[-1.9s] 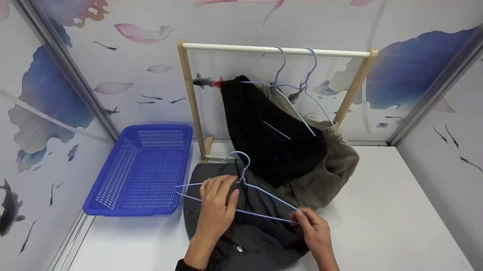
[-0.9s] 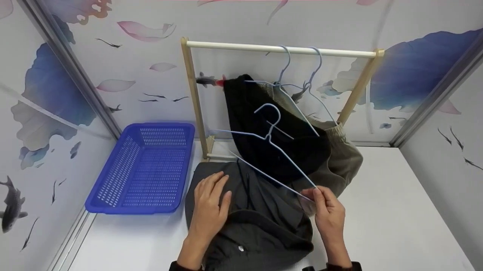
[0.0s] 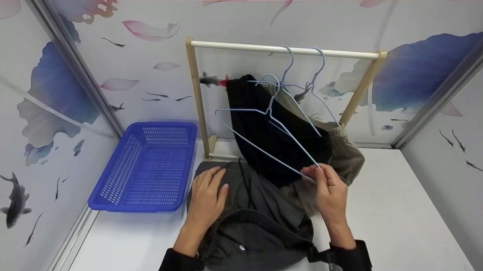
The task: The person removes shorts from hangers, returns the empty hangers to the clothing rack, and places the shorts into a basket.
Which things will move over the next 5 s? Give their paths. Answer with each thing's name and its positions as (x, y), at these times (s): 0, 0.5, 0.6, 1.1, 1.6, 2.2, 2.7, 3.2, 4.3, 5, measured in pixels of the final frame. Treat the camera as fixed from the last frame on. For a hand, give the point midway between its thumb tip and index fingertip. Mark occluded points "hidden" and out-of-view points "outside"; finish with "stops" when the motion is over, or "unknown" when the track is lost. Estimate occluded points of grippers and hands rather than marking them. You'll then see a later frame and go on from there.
light blue wire hanger: (266, 128) (261, 113) (261, 109) (260, 99) (255, 94) (249, 97) (245, 101) (251, 100) stops
left hand: (230, 176) (230, 175) (230, 175) (232, 173) (231, 174) (232, 176) (232, 178) (231, 185) (247, 199) (264, 216)
right hand: (315, 169) (313, 154) (312, 150) (311, 138) (304, 132) (295, 130) (291, 134) (291, 147) (295, 184) (294, 196)

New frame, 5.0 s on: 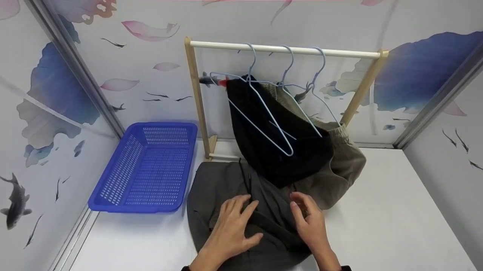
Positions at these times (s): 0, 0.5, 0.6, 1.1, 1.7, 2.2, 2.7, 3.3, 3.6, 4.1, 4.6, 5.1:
dark gray shorts: (248, 216) (248, 216) (248, 216) (248, 216) (247, 216) (244, 211) (242, 207) (240, 206) (237, 208) (233, 208) (229, 208) (228, 206)
left hand: (264, 217) (267, 226) (269, 229) (270, 239) (267, 238) unknown
right hand: (295, 197) (292, 202) (292, 203) (287, 206) (284, 208) (283, 208) (281, 209) (283, 210) (283, 210) (281, 210) (273, 208) (270, 209)

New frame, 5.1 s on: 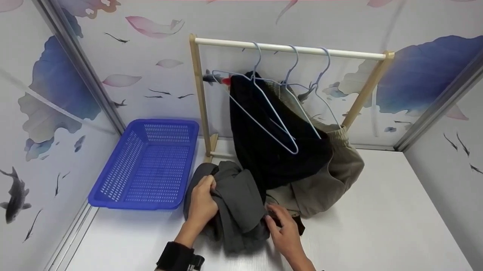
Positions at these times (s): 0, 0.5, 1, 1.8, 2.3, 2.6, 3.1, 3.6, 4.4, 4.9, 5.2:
dark gray shorts: (229, 205) (229, 198) (225, 191) (206, 177) (190, 167) (180, 165) (170, 165) (164, 168) (167, 173) stops
left hand: (212, 192) (207, 184) (200, 177) (178, 166) (161, 160) (151, 162) (143, 171) (144, 177) (153, 173) (162, 170) (169, 174)
right hand: (271, 209) (269, 209) (265, 209) (262, 210) (260, 212) (260, 212) (258, 213) (250, 210) (235, 200) stops

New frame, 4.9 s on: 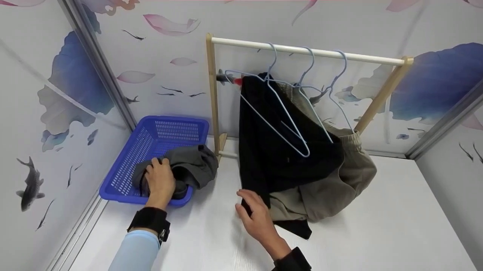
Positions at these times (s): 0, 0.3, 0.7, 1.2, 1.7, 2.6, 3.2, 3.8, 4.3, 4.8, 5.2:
dark gray shorts: (177, 170) (177, 170) (177, 170) (176, 169) (176, 167) (166, 173) stops
left hand: (171, 167) (178, 171) (183, 169) (192, 166) (182, 168) (180, 180) (186, 170) (215, 174) (235, 177) (252, 183) (259, 186)
right hand: (241, 198) (241, 199) (242, 200) (244, 200) (242, 199) (242, 201) (258, 198) (275, 195) (281, 192) (288, 193) (296, 192)

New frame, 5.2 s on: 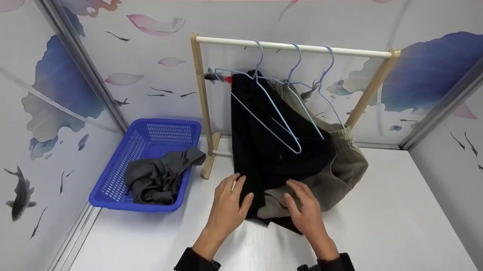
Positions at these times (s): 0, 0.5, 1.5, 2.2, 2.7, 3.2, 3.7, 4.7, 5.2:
left hand: (252, 185) (254, 186) (268, 192) (269, 192) (270, 191) (271, 192) (272, 191) (271, 190) (269, 189)
right hand: (289, 188) (297, 185) (327, 172) (337, 155) (332, 147) (321, 138) (316, 136) (316, 133) (324, 132)

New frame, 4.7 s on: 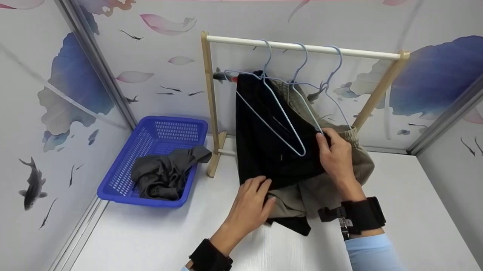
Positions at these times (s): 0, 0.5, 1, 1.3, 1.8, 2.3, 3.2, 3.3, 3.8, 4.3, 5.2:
black shorts: (276, 142) (279, 141) (283, 141) (285, 142) (285, 140) (285, 138) (285, 144) (284, 146) (281, 153) (280, 162) (280, 171)
light blue wire hanger: (292, 101) (298, 101) (307, 102) (311, 103) (313, 104) (315, 103) (315, 111) (313, 114) (309, 126) (304, 137) (298, 151)
left hand: (276, 189) (274, 188) (272, 189) (271, 189) (269, 191) (268, 191) (269, 191) (269, 191) (271, 191) (265, 191) (260, 190)
right hand: (322, 134) (331, 133) (338, 137) (339, 139) (342, 139) (344, 138) (341, 149) (340, 151) (340, 162) (334, 169) (330, 180)

